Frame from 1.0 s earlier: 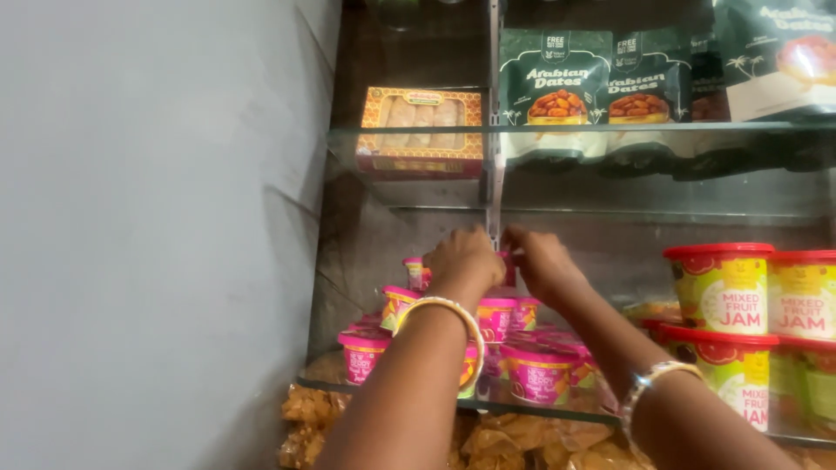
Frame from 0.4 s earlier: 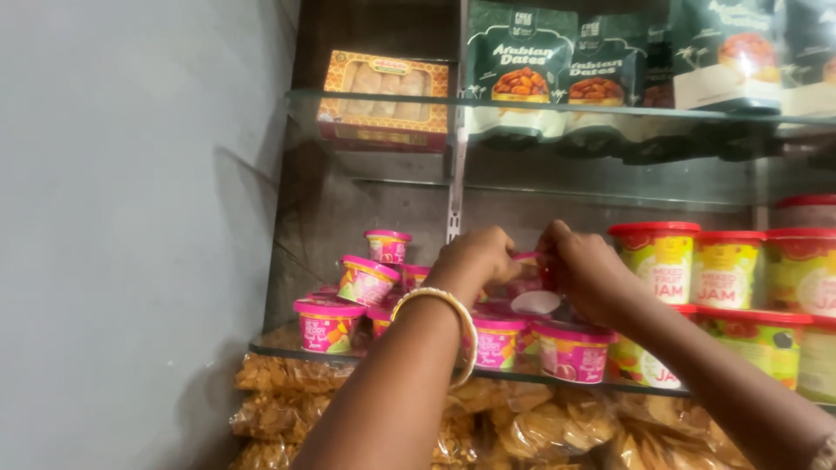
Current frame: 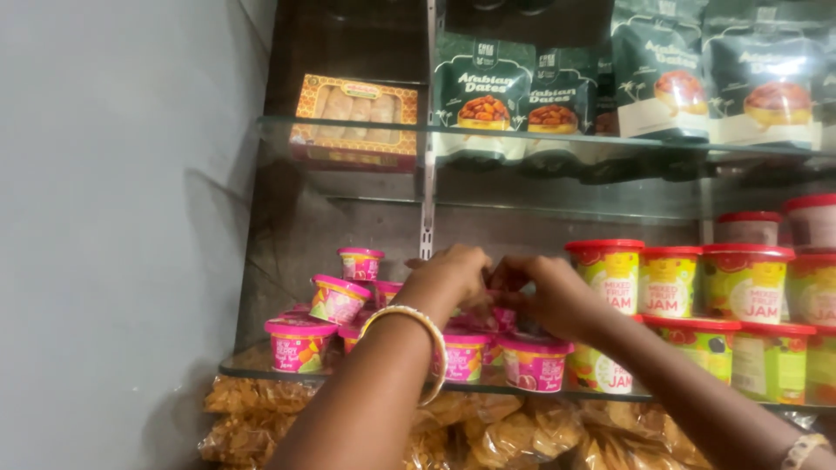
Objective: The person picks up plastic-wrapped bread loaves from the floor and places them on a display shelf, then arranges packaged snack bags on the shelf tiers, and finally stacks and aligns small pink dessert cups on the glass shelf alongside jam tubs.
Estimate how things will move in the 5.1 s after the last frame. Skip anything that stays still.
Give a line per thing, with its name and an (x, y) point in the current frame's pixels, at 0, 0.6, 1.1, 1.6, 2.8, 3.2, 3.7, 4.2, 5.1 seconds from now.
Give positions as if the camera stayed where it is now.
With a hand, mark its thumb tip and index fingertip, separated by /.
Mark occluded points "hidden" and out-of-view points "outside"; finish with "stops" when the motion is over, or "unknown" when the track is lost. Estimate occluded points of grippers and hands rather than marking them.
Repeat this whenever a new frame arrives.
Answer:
small pink jam cup: (500, 313) (490, 310) (486, 311) (489, 317) (433, 320) stops
small pink jam cup: (337, 300) hidden hidden (348, 304) (340, 299) (320, 302) stops
left hand: (484, 324)/(489, 278) (450, 241)/(419, 287) (387, 245)/(373, 253) (358, 253)/(349, 277) (323, 287)/(318, 272) (315, 290)/(297, 279) (309, 290)/(308, 271) (321, 295)/(312, 274) (304, 278)/(304, 276)
right hand: (498, 299)/(498, 284) (497, 294)/(505, 298) (501, 290)/(509, 298) (506, 290)/(514, 305) (486, 262)/(483, 259) (415, 300)/(399, 277) (395, 304)/(395, 286) (402, 301)/(405, 284) (357, 267)/(385, 255)

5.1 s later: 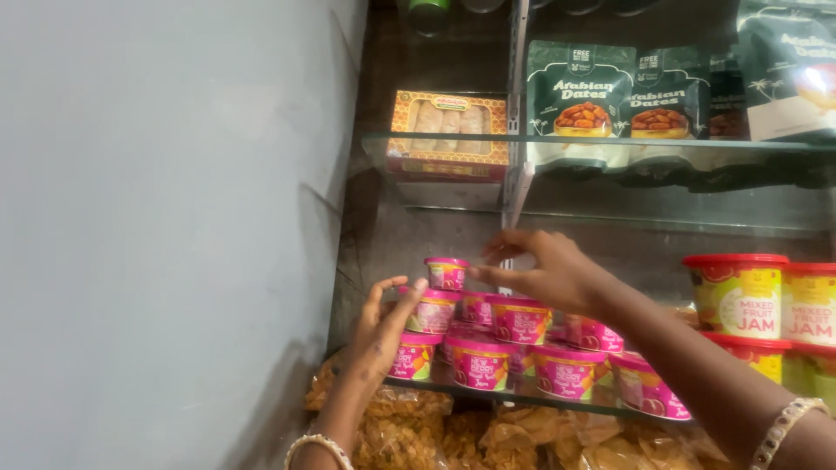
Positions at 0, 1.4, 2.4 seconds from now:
left hand: (420, 286)/(409, 284) (402, 284)/(411, 288) (413, 290)/(422, 293)
right hand: (473, 276)/(490, 264) (428, 300)/(450, 289) (448, 298)/(448, 285)

